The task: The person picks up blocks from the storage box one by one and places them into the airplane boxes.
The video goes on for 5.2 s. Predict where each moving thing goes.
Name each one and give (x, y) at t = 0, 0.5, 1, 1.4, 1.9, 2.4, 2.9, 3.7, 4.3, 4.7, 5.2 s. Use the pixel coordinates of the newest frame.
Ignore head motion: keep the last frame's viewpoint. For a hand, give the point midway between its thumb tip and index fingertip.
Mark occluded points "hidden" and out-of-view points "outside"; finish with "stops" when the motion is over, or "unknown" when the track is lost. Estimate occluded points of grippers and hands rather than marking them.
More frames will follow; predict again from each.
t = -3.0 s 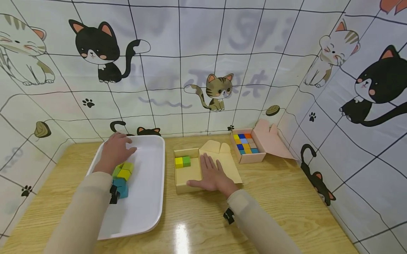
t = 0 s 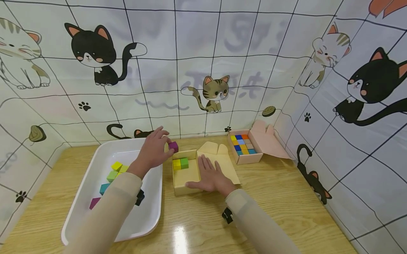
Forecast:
purple block: (173, 147) (190, 154) (191, 158) (192, 158) (189, 160) stops
left hand: (173, 149) (191, 155) (192, 158) (193, 158) (190, 161) (189, 163) (186, 160) (130, 148) (117, 164) (118, 166) (116, 161)

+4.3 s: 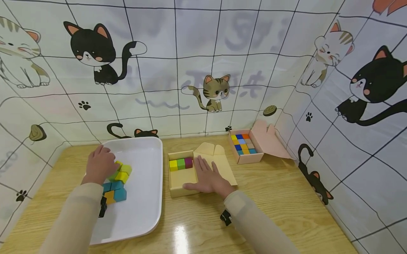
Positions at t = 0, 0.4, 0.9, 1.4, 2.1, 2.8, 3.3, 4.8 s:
yellow block: (118, 164) (118, 165) (118, 161) (131, 145) (171, 159) (174, 170) stops
left hand: (117, 163) (118, 166) (116, 161) (132, 146) (172, 159) (176, 172) (175, 174) (140, 152)

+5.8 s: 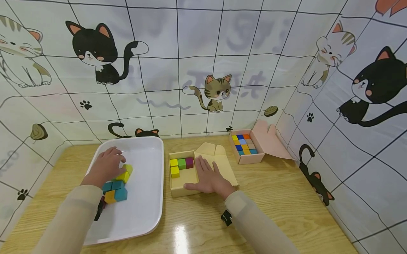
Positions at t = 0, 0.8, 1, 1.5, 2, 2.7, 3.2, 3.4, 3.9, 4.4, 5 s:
yellow-green block: (128, 169) (128, 167) (128, 167) (129, 166) (133, 159) (165, 156) (180, 164) (182, 165) (182, 168) stops
left hand: (127, 167) (128, 168) (128, 167) (129, 167) (134, 161) (167, 157) (181, 165) (183, 167) (183, 169) (181, 169) (166, 156)

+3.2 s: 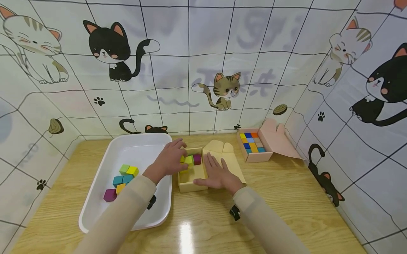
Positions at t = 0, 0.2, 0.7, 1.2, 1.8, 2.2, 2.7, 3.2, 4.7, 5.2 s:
light green block: (125, 169) (125, 169) (125, 169) (125, 169) (125, 169) (125, 169) (125, 169) (125, 168) (157, 150) (183, 153)
left hand: (189, 161) (191, 163) (191, 166) (189, 166) (175, 152) (143, 154) (128, 167) (126, 170) (157, 153) (184, 155)

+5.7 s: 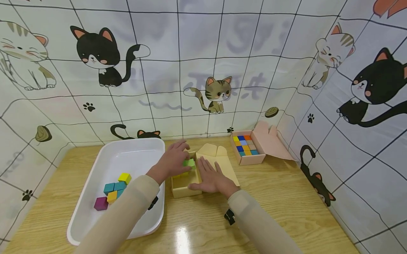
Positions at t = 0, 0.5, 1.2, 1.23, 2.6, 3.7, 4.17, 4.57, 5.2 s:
yellow block: (125, 179) (125, 179) (125, 179) (125, 179) (125, 179) (127, 176) (127, 175) (129, 167) (149, 157)
left hand: (192, 166) (193, 170) (193, 167) (193, 167) (133, 165) (127, 177) (128, 177) (129, 169) (148, 159)

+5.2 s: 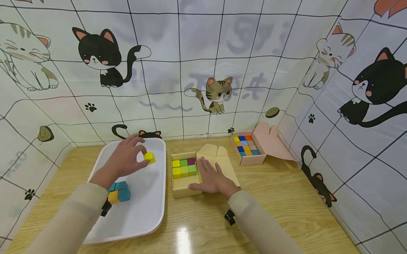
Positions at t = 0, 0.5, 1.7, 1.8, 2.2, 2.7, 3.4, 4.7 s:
yellow block: (149, 157) (170, 161) (177, 175) stops
left hand: (149, 159) (171, 163) (179, 177) (179, 176) (177, 176) (178, 172) (137, 168) (112, 189)

